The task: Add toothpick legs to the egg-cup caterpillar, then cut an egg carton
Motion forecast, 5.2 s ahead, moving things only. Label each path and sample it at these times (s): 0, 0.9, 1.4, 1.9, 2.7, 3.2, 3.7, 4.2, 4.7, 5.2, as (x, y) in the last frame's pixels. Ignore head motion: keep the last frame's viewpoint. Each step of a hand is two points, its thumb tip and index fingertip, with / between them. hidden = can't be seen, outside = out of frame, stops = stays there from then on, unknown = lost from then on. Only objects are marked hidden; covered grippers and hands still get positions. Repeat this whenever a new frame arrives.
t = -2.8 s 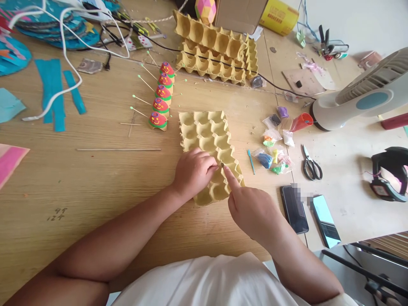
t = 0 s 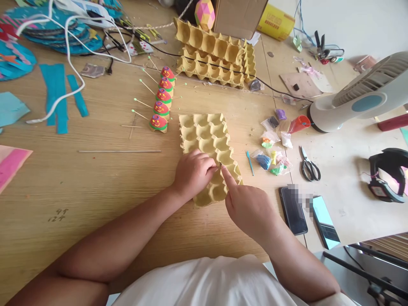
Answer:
red and black utility knife: (221, 166) (223, 168) (225, 173) (223, 170) (243, 199) (242, 202) (241, 205) (223, 169) (222, 167) (224, 172)
right hand: (232, 194)/(225, 168) (234, 196)/(226, 170) (237, 203)/(229, 177) (236, 198)/(228, 172) (240, 188)/(228, 170) (240, 192)/(227, 171) (236, 193)/(228, 172) (232, 199)/(227, 173) stops

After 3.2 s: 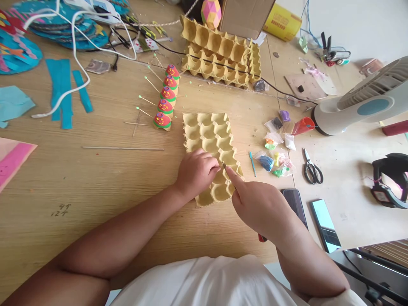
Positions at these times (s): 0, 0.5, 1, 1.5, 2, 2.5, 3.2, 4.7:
red and black utility knife: (244, 203) (243, 206) (226, 169) stops
right hand: (242, 192)/(230, 171) (239, 194)/(230, 172) (235, 199)/(229, 173) (234, 199)/(229, 173) (234, 202)/(229, 176) (233, 200)/(229, 173) stops

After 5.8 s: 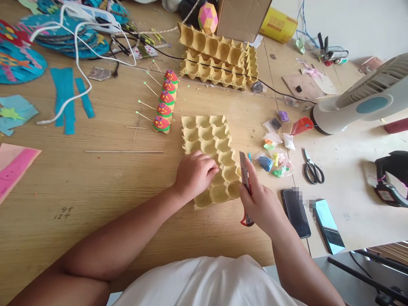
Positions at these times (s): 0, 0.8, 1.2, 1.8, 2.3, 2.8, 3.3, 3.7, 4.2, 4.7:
yellow egg carton tray, three cups wide: (210, 157) (209, 161) (208, 161) (217, 156) (223, 154) (215, 149) stops
red and black utility knife: (246, 189) (241, 177) (238, 177) (246, 174) (256, 173) (243, 188) (239, 195) (234, 187) (229, 175) (230, 173)
left hand: (217, 168)/(213, 172) (213, 167)/(217, 167) (214, 168)/(215, 172) (200, 156)/(200, 160) (213, 182)/(212, 181) (222, 176)/(219, 179) stops
right hand: (242, 186)/(245, 159) (231, 180)/(230, 170) (231, 179)/(229, 172) (239, 175)/(237, 170) (251, 173)/(249, 162) (242, 196)/(239, 171) (240, 206)/(236, 181) (239, 206)/(235, 179) (239, 205)/(233, 178) (240, 200)/(234, 175)

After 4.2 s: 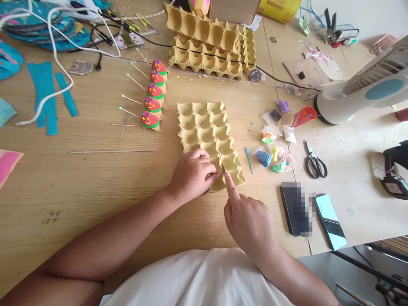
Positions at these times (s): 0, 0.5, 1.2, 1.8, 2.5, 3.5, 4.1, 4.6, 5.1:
red and black utility knife: (224, 173) (224, 170) (232, 192) (224, 171) (225, 177) (224, 169) (227, 178) stops
right hand: (234, 203)/(228, 176) (236, 199)/(229, 173) (238, 206)/(232, 178) (234, 205)/(228, 176) (234, 208)/(227, 178) (233, 203)/(228, 173) (235, 212)/(230, 182) (239, 218)/(233, 188) (238, 211)/(232, 182)

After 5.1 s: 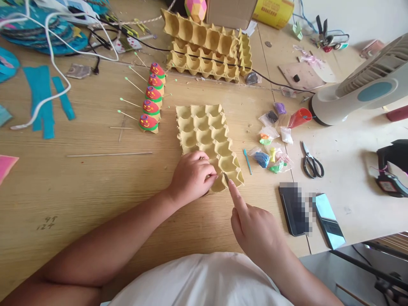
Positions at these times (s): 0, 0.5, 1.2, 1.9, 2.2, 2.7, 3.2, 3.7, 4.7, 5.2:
red and black utility knife: (227, 180) (227, 182) (225, 176) (222, 168) (222, 168) (223, 171) (226, 176) (221, 167) (225, 176) (222, 167)
right hand: (238, 211)/(231, 182) (236, 213)/(230, 184) (235, 210)/(229, 181) (232, 203)/(227, 175) (231, 203)/(227, 175) (232, 205)/(227, 176) (233, 205)/(228, 177) (231, 202)/(227, 174) (232, 205)/(228, 177) (231, 201)/(227, 174)

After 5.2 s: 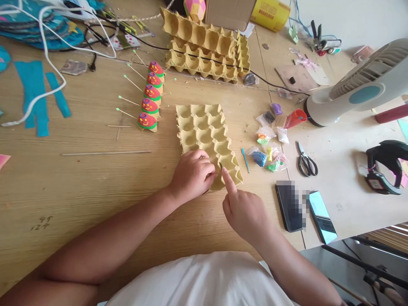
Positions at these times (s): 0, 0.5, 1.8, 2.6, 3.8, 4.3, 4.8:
red and black utility knife: (221, 167) (222, 168) (224, 175) (226, 181) (225, 178) (225, 175) (224, 173)
right hand: (230, 200)/(226, 173) (231, 202)/(226, 175) (231, 205)/(227, 177) (234, 214)/(230, 185) (233, 209)/(229, 181) stops

